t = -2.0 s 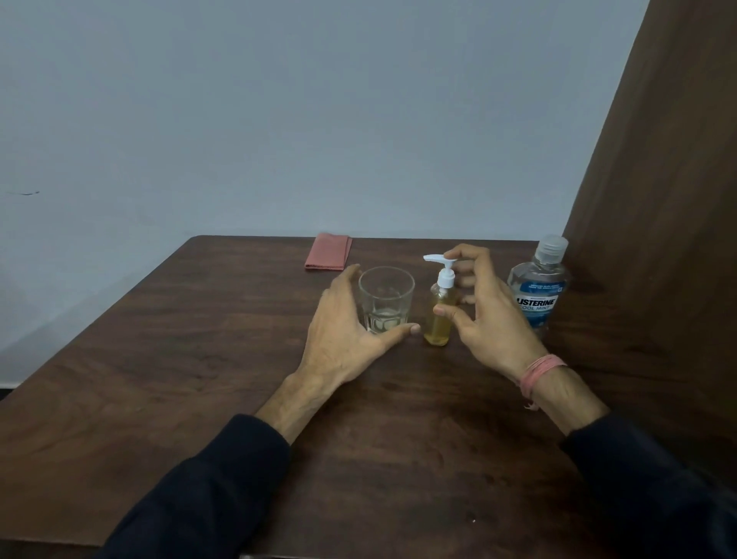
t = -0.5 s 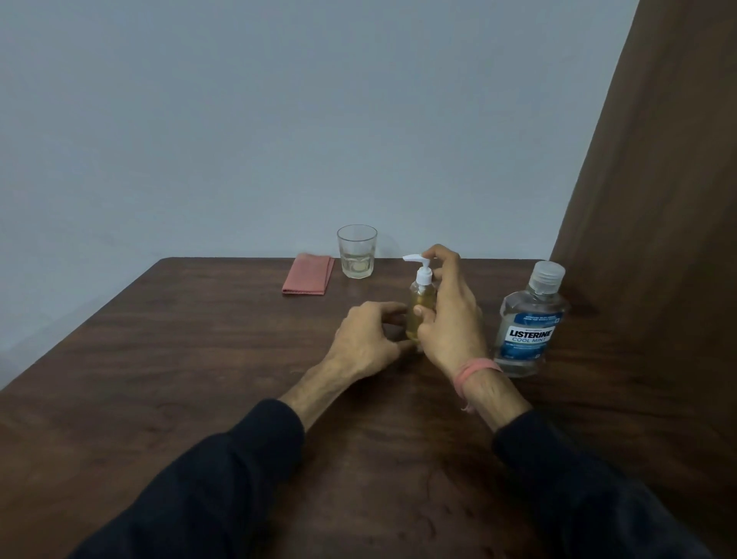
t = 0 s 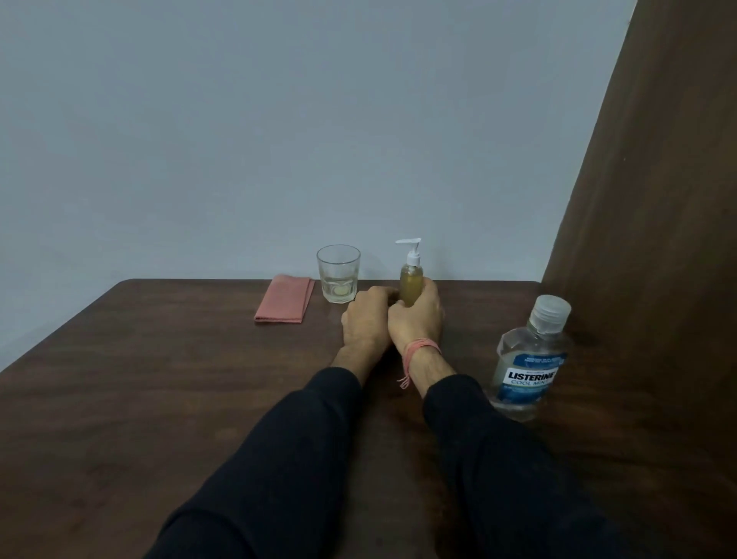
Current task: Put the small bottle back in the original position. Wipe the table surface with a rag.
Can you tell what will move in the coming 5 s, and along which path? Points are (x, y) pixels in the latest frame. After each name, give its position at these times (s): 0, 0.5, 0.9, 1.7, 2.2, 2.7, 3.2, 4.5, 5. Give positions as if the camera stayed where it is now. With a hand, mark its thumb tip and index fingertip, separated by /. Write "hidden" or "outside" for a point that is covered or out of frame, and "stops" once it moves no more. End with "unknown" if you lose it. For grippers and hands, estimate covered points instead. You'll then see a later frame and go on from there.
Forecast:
small pump bottle of yellow liquid: (411, 282) (407, 265) stops
Listerine mouthwash bottle: (531, 365) (531, 365) (531, 365) (524, 339) (492, 264) (483, 252) stops
folded pink rag: (284, 299) (284, 299) (284, 299) (284, 299) (284, 299) (284, 299) (303, 287) (291, 457) (406, 557)
left hand: (395, 303)/(400, 298) (389, 291)/(395, 281) (395, 331)/(403, 318) (507, 380)/(490, 349) (479, 291)/(465, 274) (476, 288)/(453, 264) (327, 308)/(319, 294) (288, 379)/(304, 367) (297, 401)/(300, 372)
right hand: (401, 307)/(411, 281) (401, 297)/(405, 281) (394, 330)/(404, 323) (518, 383)/(531, 348) (492, 297)/(498, 280) (484, 283)/(495, 266) (444, 323)/(452, 321) (237, 534)/(237, 472) outside/(374, 530)

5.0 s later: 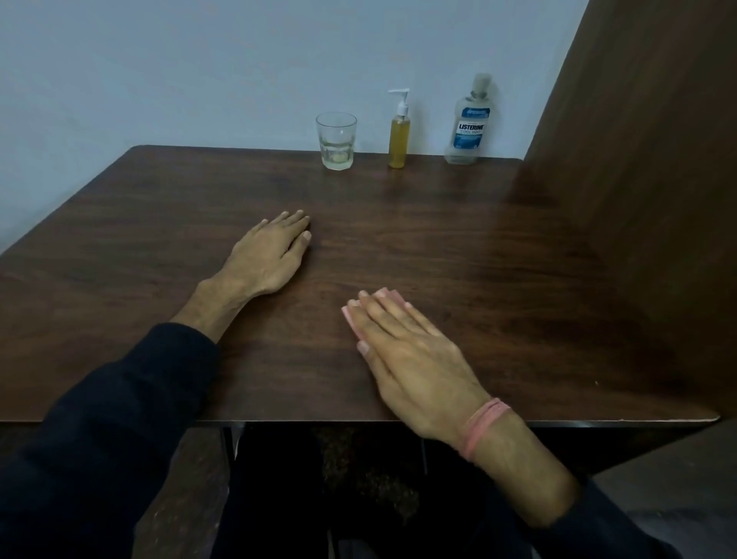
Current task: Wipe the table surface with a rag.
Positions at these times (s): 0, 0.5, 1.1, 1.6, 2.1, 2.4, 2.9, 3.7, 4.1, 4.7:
folded pink rag: (382, 323) (478, 290) (480, 270) (346, 300) (462, 225) (390, 284) (379, 289) (402, 320) (402, 317) (411, 317)
left hand: (303, 233)/(304, 217) (300, 239)/(300, 218) (303, 239)/(304, 218) (297, 238)/(303, 218) (297, 236)/(304, 216) (298, 235)/(305, 215) (299, 231)/(309, 214) (362, 302)/(357, 299) (367, 300)/(352, 303) (382, 301)/(367, 304)
right hand: (373, 337)/(360, 296) (459, 289)/(459, 258) (468, 263)/(465, 237) (345, 309)/(330, 273) (450, 230)/(447, 200) (390, 289)/(375, 257) (367, 304)/(358, 269) (394, 296)/(407, 283) (396, 301)/(412, 306) (393, 310)/(409, 307)

